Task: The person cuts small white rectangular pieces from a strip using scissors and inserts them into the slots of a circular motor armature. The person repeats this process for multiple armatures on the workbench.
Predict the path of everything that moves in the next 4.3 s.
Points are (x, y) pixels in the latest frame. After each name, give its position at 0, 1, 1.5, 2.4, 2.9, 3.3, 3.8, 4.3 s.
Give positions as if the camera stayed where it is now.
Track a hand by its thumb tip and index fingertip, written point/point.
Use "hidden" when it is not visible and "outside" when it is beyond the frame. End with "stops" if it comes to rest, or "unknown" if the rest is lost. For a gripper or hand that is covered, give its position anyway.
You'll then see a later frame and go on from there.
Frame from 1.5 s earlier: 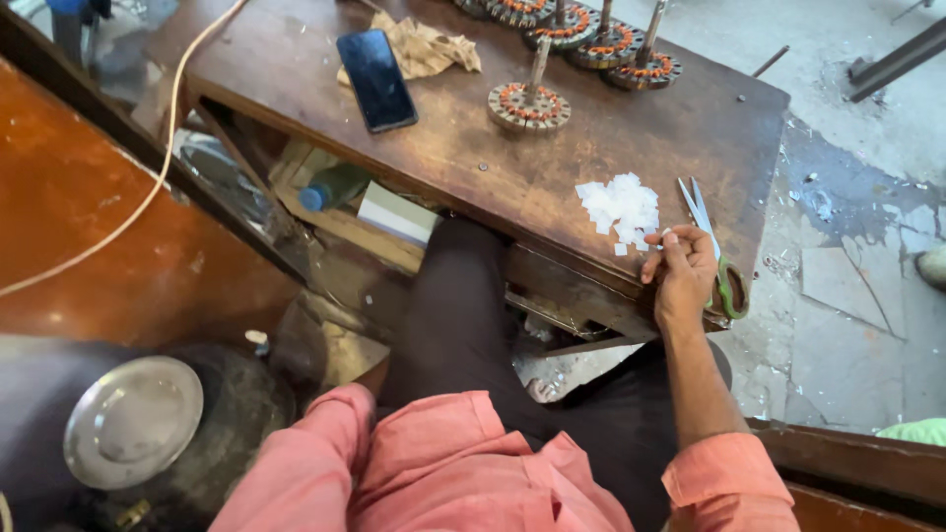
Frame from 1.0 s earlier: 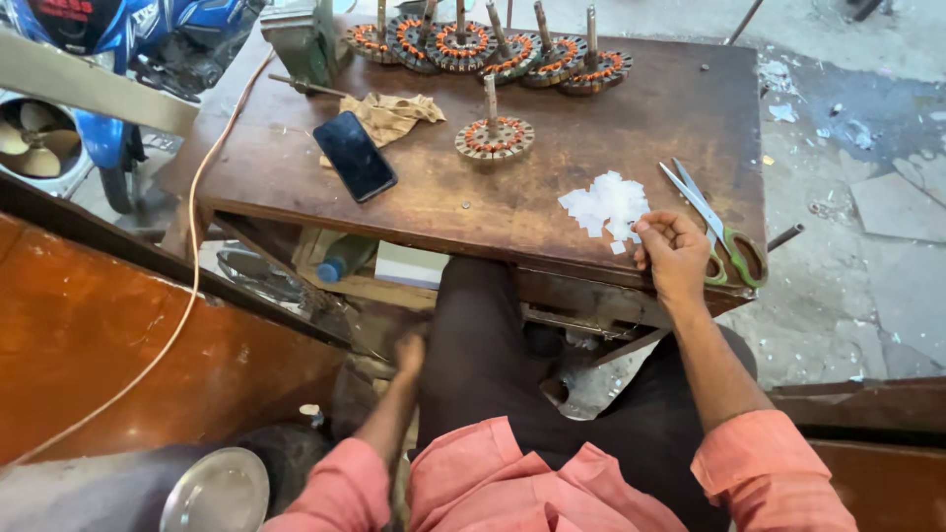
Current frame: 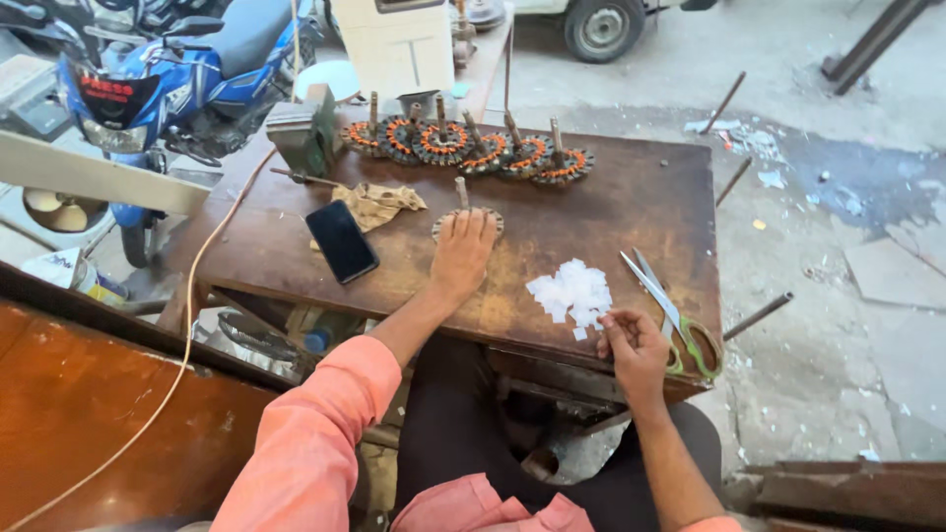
grey motor armature with copper windings: (467, 223) (517, 305) (524, 312) (532, 311) (529, 314) (533, 313) stops
small white insulation piece: hidden (557, 340) (535, 333) (529, 336) (537, 338) (551, 324) stops
left hand: (484, 242)/(490, 210) (509, 311)/(510, 287) (524, 327)/(532, 300) (530, 322)/(534, 301) (529, 321)/(533, 298) (532, 325)/(540, 304) (536, 329)/(543, 303) (539, 322)/(543, 305)
right hand: (608, 319)/(611, 314) (568, 346)/(571, 340) (545, 337)/(545, 331) (545, 345)/(535, 335) (551, 339)/(546, 335) (561, 335)/(556, 327) (563, 330)/(561, 320) (564, 328)/(562, 319)

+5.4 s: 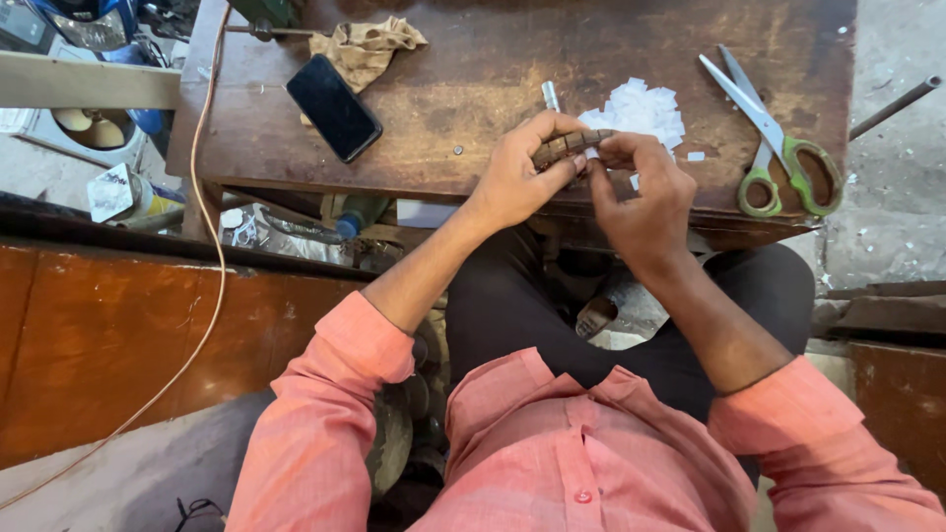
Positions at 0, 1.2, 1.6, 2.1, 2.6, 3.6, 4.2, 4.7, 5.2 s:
grey motor armature with copper windings: (569, 148) (589, 166) (580, 203) (571, 209) (579, 196) (598, 153) (580, 165) (554, 170) (562, 167)
small white insulation piece: (590, 154) (601, 172) hidden hidden hidden hidden hidden hidden hidden
left hand: (579, 160)/(582, 134) (581, 182)/(595, 149) (565, 227)/(575, 182) (564, 228)/(563, 189) (569, 213)/(568, 176) (590, 166)/(596, 128) (565, 177)/(572, 133) (536, 188)/(554, 148) (540, 185)/(566, 146)
right hand: (597, 163)/(612, 145) (613, 171)/(648, 149) (592, 217)/(604, 174) (586, 212)/(594, 184) (592, 206)/(608, 174) (625, 159)/(636, 146) (610, 164)/(637, 125) (566, 179)/(563, 148) (569, 180)/(576, 145)

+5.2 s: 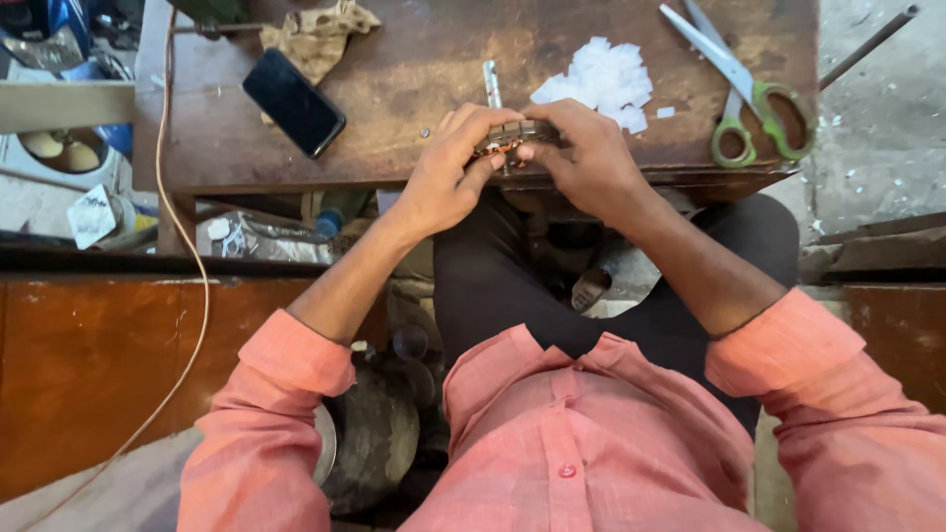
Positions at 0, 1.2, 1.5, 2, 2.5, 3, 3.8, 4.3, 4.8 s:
grey motor armature with copper windings: (516, 139) (494, 119) (497, 112) (513, 163) (504, 210) (500, 205) (509, 163) (511, 110) (507, 112)
small white insulation piece: hidden hidden (611, 120) (614, 145) (583, 201) (584, 213) (594, 186) (556, 122) (544, 118)
left hand: (496, 159)/(516, 115) (482, 113)/(487, 78) (486, 106)/(475, 39) (503, 180)/(508, 130) (483, 251)/(472, 189) (483, 247)/(473, 191) (505, 181)/(495, 147) (530, 134)/(524, 111) (532, 127)/(530, 130)
right hand: (526, 151)/(529, 115) (617, 162)/(617, 151) (610, 139)/(611, 118) (623, 144)/(619, 134) (588, 203)/(586, 189) (591, 215)/(589, 202) (602, 191)/(603, 179) (570, 126)/(567, 111) (562, 119)/(549, 109)

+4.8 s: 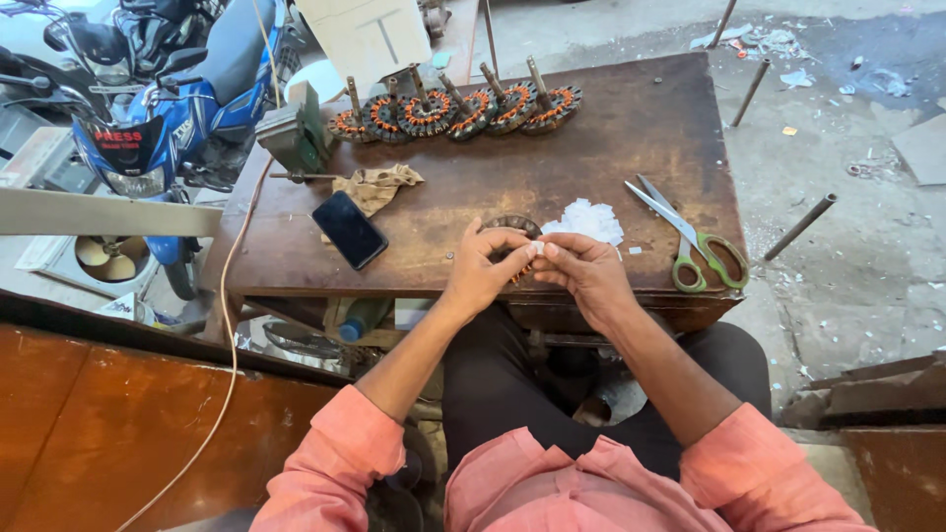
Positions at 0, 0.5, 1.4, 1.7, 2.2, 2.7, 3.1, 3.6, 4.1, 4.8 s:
grey motor armature with copper windings: (511, 241) (512, 236) (504, 242) (513, 257) (537, 249) (536, 251) stops
small white insulation piece: (538, 247) (543, 242) (546, 235) (525, 241) (564, 243) (548, 269) (544, 269) (552, 267) (545, 274) (558, 262)
left hand: (529, 252)/(528, 254) (535, 253)/(533, 249) (506, 239)/(490, 211) (509, 246)/(484, 202) (540, 257)/(535, 237) (537, 262)/(535, 236) (540, 266)/(544, 243) (538, 270)/(545, 247) (539, 270)/(546, 245) (537, 262)/(540, 252)
right hand: (551, 248)/(542, 241) (549, 244)/(541, 242) (548, 234)/(551, 224) (534, 241)/(533, 232) (571, 247)/(574, 244) (558, 273)/(558, 267) (555, 271)/(553, 265) (561, 264)/(563, 262) (556, 280)/(554, 274) (568, 275)/(561, 265)

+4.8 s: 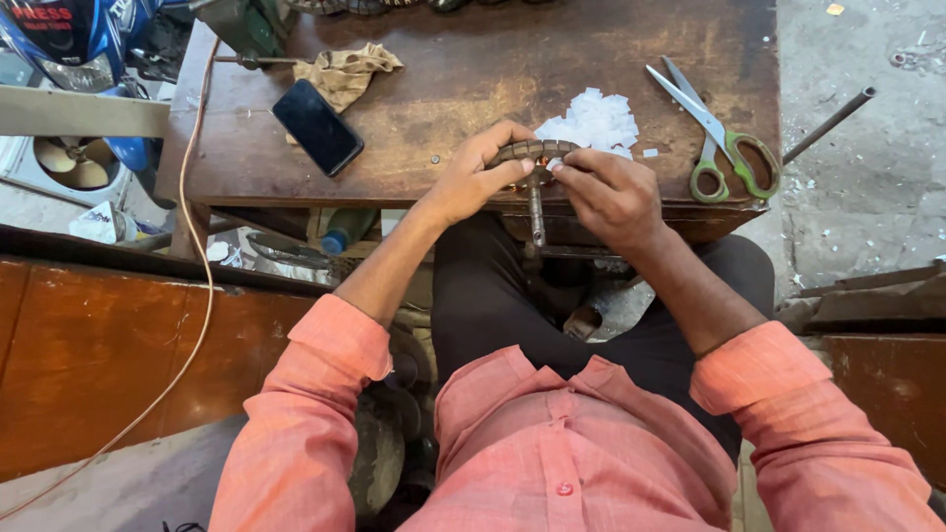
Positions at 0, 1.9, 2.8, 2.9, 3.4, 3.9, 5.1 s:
grey motor armature with copper windings: (535, 155) (535, 166) (535, 169) (534, 169) (534, 167) (517, 144) (278, 144)
left hand: (529, 164)/(533, 151) (534, 143)/(529, 126) (533, 146)/(546, 144) (534, 146)/(548, 146) (539, 144)/(550, 140) (505, 123)/(511, 121) (231, 148)/(248, 147)
right hand: (565, 179)/(557, 168) (558, 146)/(568, 136) (560, 152)/(555, 146) (566, 152)/(550, 143) (565, 163)/(560, 150) (543, 148)/(551, 152) (596, 121)/(603, 111)

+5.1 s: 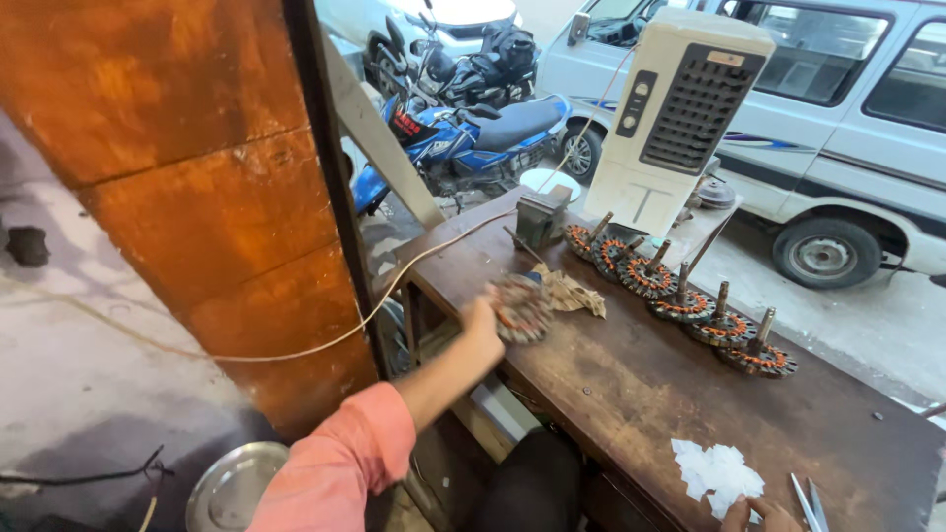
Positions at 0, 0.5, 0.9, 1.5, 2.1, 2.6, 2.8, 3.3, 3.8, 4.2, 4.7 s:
grey motor armature with copper windings: (519, 309) (480, 264) (478, 260) (473, 270) stops
dark motor armature with orange windings: (755, 356) (755, 356) (755, 356) (755, 356) (748, 353) (744, 395) (676, 410) (678, 471) (674, 464) (671, 459) (680, 464)
left hand: (492, 289)/(500, 296) (467, 253)/(469, 256) (468, 253)/(454, 263) (525, 245)/(494, 227) (750, 350)/(742, 356) (721, 398)/(724, 391) (664, 405)/(671, 390) (656, 480)/(672, 458) (666, 481)/(688, 461) stops
right hand: (740, 482)/(748, 480) (743, 494)/(748, 504) (741, 490)/(744, 497) (735, 487)/(743, 491) (736, 488)/(746, 492) (724, 503)/(733, 508) (727, 507)/(736, 514) (697, 513)/(702, 502) (694, 500)/(697, 492) (695, 497)/(697, 489) (697, 507)/(699, 494)

